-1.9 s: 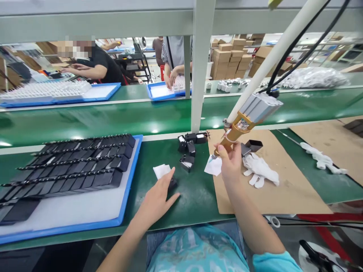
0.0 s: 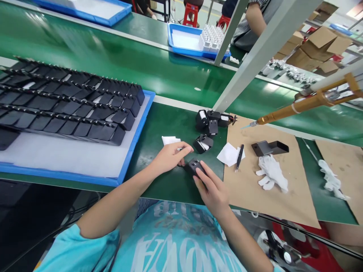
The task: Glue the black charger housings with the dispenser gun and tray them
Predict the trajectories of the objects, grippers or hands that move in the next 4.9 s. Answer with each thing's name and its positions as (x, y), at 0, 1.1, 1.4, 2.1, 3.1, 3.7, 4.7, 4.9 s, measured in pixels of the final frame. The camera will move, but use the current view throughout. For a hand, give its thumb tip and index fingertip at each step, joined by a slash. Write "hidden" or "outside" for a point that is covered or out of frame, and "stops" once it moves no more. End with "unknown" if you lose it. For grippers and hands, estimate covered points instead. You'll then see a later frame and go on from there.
gold and silver glue dispenser gun: (315, 100) (315, 100) (315, 100) (315, 100) (315, 100) (320, 96) (326, 113) (326, 113)
black charger housing: (195, 168) (202, 170) (198, 173) (178, 169) hidden outside stops
black charger housing: (203, 144) (203, 144) (203, 144) (203, 144) (203, 144) (204, 144) (197, 168) (196, 170)
left hand: (192, 148)/(192, 153) (203, 197)/(212, 154) (206, 187)/(206, 160) (178, 174)/(180, 155) unknown
right hand: (198, 181)/(197, 170) (212, 170)/(206, 159) (205, 169)/(192, 166) (181, 182)/(180, 170) (300, 132)/(348, 124) (276, 116)/(298, 99) (232, 160)/(248, 144) (206, 173)/(207, 159)

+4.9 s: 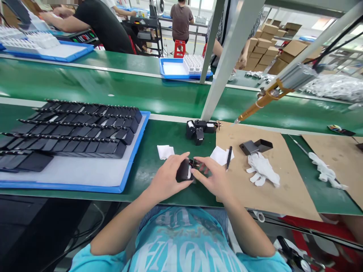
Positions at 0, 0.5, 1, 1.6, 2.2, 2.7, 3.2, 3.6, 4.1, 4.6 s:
gold and silver glue dispenser gun: (265, 99) (265, 99) (265, 99) (259, 103) (246, 137) (241, 136) (242, 136) (239, 136) (241, 137) (253, 137)
black charger housing: (185, 171) (178, 171) (179, 176) (176, 174) (177, 171) (177, 172) (176, 173) (180, 173) (179, 172) (175, 168)
left hand: (189, 178)/(190, 156) (179, 175)/(185, 165) (185, 182)/(184, 161) (182, 176)/(179, 168) (182, 174)/(177, 165) (183, 176)/(177, 166) (182, 176)/(177, 167) (186, 176)/(182, 166) (183, 176)/(181, 167) (180, 166)/(183, 159)
right hand: (194, 172)/(194, 160) (198, 171)/(187, 168) (195, 169)/(189, 163) (244, 119)/(255, 106) (226, 154)/(212, 136) (221, 155)/(211, 144) (225, 156)/(212, 141) (219, 157)/(205, 138) (229, 159)/(209, 138) (242, 155)/(223, 141)

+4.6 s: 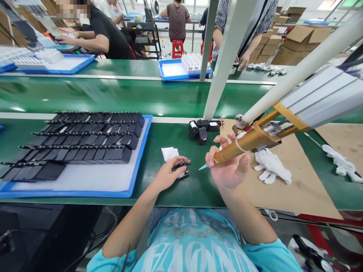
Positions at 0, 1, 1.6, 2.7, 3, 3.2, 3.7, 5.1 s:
gold and silver glue dispenser gun: (258, 136) (264, 135) (263, 135) (263, 134) (262, 133) (261, 131) (249, 141) (265, 131)
black charger housing: (180, 170) (186, 172) (188, 171) (174, 171) (116, 167) (75, 172) (29, 174) (62, 174)
black charger housing: (193, 128) (193, 128) (193, 128) (193, 128) (193, 128) (193, 128) (193, 128) (181, 172)
left hand: (185, 167)/(187, 160) (187, 173)/(187, 170) (186, 175)/(190, 168) (167, 165)/(172, 159) (124, 169)/(117, 157) (85, 170)/(75, 154) (64, 167)/(43, 161) (181, 175)/(176, 169)
right hand: (248, 155)/(227, 141) (250, 154)/(232, 144) (249, 153)/(234, 145) (249, 152)/(236, 138) (248, 151)/(235, 138) (247, 151)/(234, 139) (248, 147)/(238, 136) (245, 153)/(237, 142)

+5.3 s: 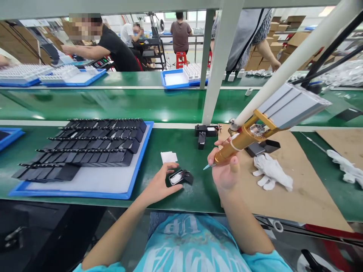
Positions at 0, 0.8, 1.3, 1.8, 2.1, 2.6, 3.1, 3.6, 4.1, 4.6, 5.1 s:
gold and silver glue dispenser gun: (247, 137) (247, 135) (241, 138) (234, 138) (235, 139) (230, 137) (230, 139) (245, 136) stops
black charger housing: (178, 178) (181, 177) (179, 177) (179, 179) (178, 178) (181, 176) (181, 175) (178, 171) (184, 170) (186, 174) (186, 173)
left hand: (181, 184)/(178, 168) (188, 188)/(189, 163) (183, 181)/(181, 171) (184, 182)/(179, 173) (184, 183)/(179, 174) (188, 180)/(182, 172) (190, 179)/(184, 171) (187, 175)/(186, 163) (181, 174)/(188, 162) (186, 175)/(186, 167) (186, 173)/(185, 166)
right hand: (234, 156)/(228, 144) (233, 156)/(227, 145) (224, 158)/(216, 145) (217, 158)/(207, 142) (217, 159)/(206, 148) (213, 159)/(202, 141) (215, 163)/(203, 150) (235, 157)/(222, 146) (238, 158)/(226, 147) stops

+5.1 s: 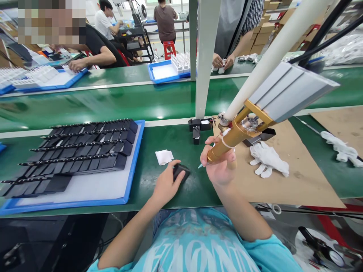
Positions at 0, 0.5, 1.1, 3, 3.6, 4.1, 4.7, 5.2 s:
gold and silver glue dispenser gun: (239, 131) (236, 132) (231, 133) (251, 105) (246, 121) (239, 132) (237, 134) (212, 145)
black charger housing: (181, 173) (170, 180) (157, 181) hidden (68, 183) stops
black charger housing: (311, 104) (311, 104) (311, 104) (207, 98) (174, 98) (172, 182) (167, 183) (169, 181)
left hand: (182, 171)/(181, 164) (164, 169)/(173, 165) (149, 178)/(154, 167) (203, 102)/(203, 97) (170, 121)/(168, 114) (183, 185)/(177, 169) (174, 170)/(172, 162) (182, 181)/(178, 173)
right hand: (232, 152)/(220, 143) (233, 150)/(221, 138) (231, 150)/(220, 137) (231, 148)/(221, 135) (232, 150)/(219, 139) (230, 150)/(221, 139) (230, 152)/(221, 139) (212, 161)/(201, 143)

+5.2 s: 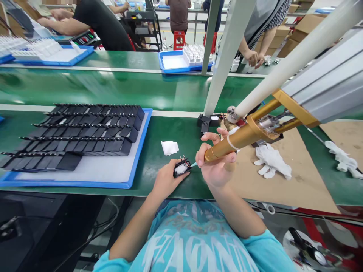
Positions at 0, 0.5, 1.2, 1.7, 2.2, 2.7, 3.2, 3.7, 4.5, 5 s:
gold and silver glue dispenser gun: (254, 129) (251, 128) (238, 127) (245, 124) (281, 96) (270, 77) stops
black charger housing: (181, 168) (182, 171) (187, 169) (185, 161) (191, 157) (193, 156) (195, 158) (197, 162) stops
black tweezers: hidden hidden hidden hidden (235, 148) (236, 148) (230, 139) (217, 149) (216, 152) (223, 151)
left hand: (186, 173)/(182, 164) (189, 174)/(181, 166) (193, 171)/(188, 164) (190, 165)/(187, 154) (194, 160)/(195, 147) (196, 160)/(196, 148) (199, 162)/(199, 149) (203, 169)/(203, 154) stops
right hand: (234, 151)/(219, 134) (234, 151)/(215, 142) (224, 153)/(208, 135) (228, 152)/(218, 134) (239, 130)/(248, 117) (235, 150)/(241, 155) (231, 156)/(229, 144) (208, 160)/(210, 159) (209, 165)/(211, 163) (216, 165)/(220, 164)

